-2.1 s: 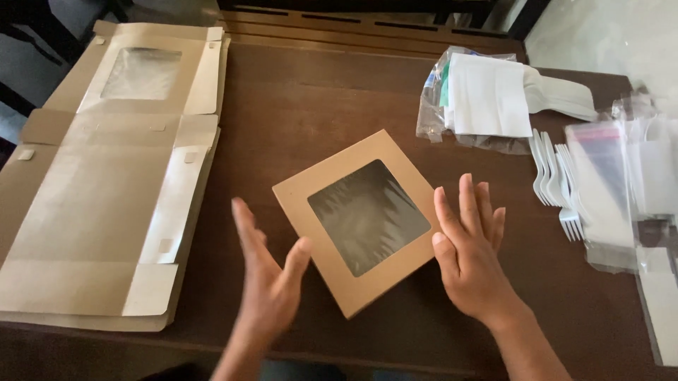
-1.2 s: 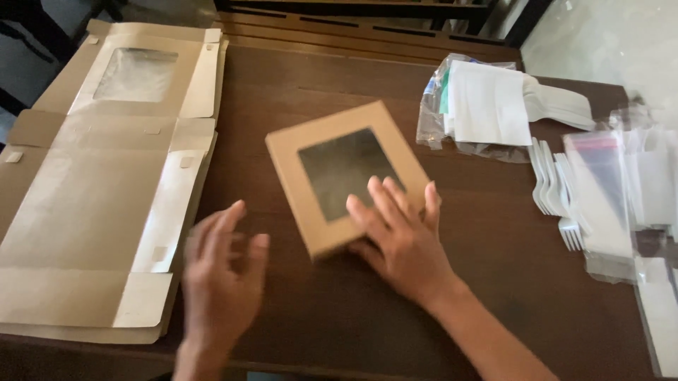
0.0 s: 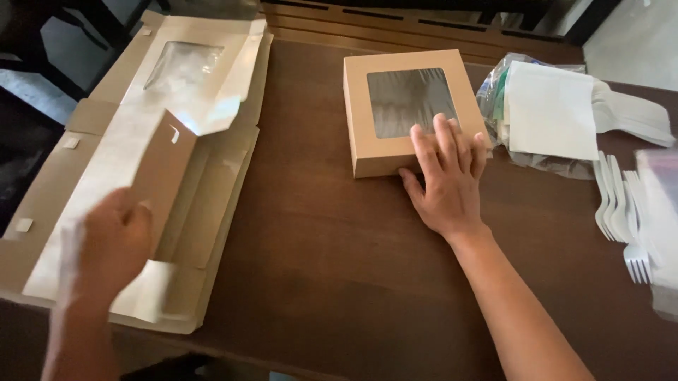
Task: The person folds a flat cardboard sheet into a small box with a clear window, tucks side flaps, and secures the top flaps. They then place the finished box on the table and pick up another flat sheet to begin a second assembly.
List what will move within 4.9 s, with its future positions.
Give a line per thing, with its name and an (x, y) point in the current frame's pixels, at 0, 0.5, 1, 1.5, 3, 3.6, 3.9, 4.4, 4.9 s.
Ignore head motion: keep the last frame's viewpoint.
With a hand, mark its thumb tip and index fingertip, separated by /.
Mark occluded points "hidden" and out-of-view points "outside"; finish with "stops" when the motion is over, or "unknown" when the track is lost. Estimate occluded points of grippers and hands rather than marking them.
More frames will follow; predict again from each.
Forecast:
flat cardboard sheet with window: (138, 143) (138, 137) (147, 162) (141, 161) (131, 186) (344, 234) (392, 291) (406, 293) (405, 296)
left hand: (139, 208)/(132, 229) (108, 208)/(112, 146) (175, 212)/(171, 162) (258, 338)/(259, 323) (247, 278)/(214, 294) (210, 342)/(202, 304) (267, 296)/(253, 253) (306, 309)/(292, 272) (357, 144)/(341, 170)
right hand: (404, 169)/(417, 130) (351, 253)/(350, 203) (178, 325)/(224, 244) (193, 258)/(198, 211) (300, 200)/(259, 99) (551, 337)/(523, 313) (592, 325)/(570, 284) (597, 249)/(609, 209) (523, 163)/(522, 145)

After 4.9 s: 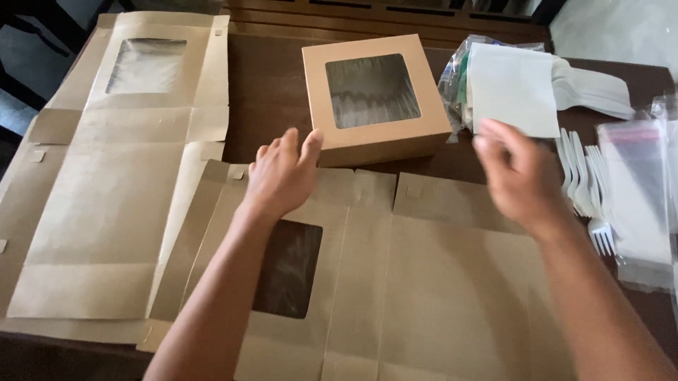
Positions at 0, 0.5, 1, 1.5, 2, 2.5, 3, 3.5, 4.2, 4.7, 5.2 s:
assembled brown window box: (374, 99) (369, 64) (157, 36) (124, 49) (117, 56) stops
stack of flat cardboard sheets: (117, 177) (117, 177) (117, 177) (117, 177) (117, 177) (108, 178) (102, 175) (94, 187) (87, 193) (81, 191) (85, 187)
left hand: (316, 134)/(304, 162) (317, 99)/(307, 90) (94, 47)/(96, 57) (54, 59)/(62, 75) (102, 69)/(41, 53) (214, 134)/(205, 115) (214, 136)/(199, 116) (187, 261)/(157, 251) (183, 338)/(143, 290) (178, 320)/(133, 278) (221, 151)/(186, 142)
right hand: (482, 141)/(481, 124) (428, 111)/(436, 140) (447, 198)/(440, 170) (482, 239)/(474, 222) (479, 239)/(471, 221) (480, 241)/(467, 227) (478, 242)/(466, 230) (492, 230)/(492, 204) (489, 237)/(492, 209) stops

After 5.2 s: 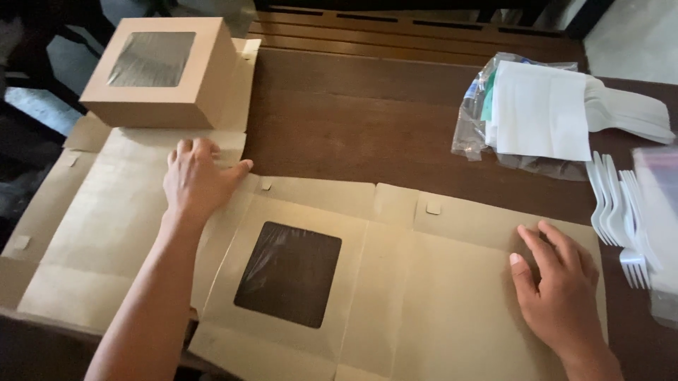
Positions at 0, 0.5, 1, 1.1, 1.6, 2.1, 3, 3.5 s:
flat cardboard sheet with window: (394, 291) (394, 291) (393, 292) (392, 293) (398, 274) (371, 224) (373, 211) (370, 209)
stack of flat cardboard sheets: (127, 196) (134, 187) (147, 184) stops
white napkins with plastic wrapper: (529, 114) (529, 114) (529, 114) (529, 114) (529, 114) (529, 114) (529, 114) (548, 113)
left hand: (249, 162)/(217, 152) (245, 158)/(216, 144) (262, 189)/(244, 189) (258, 184)/(247, 189) (286, 131)/(287, 115) (356, 60)/(362, 11) (339, 330)/(321, 284) (331, 333)/(321, 280)
right hand: (519, 261)/(522, 232) (518, 262)/(521, 231) (517, 263)/(521, 233) (517, 264)/(521, 233) (538, 287)/(547, 249) (452, 364)/(463, 324) (452, 146)/(446, 121) (480, 141)/(479, 125)

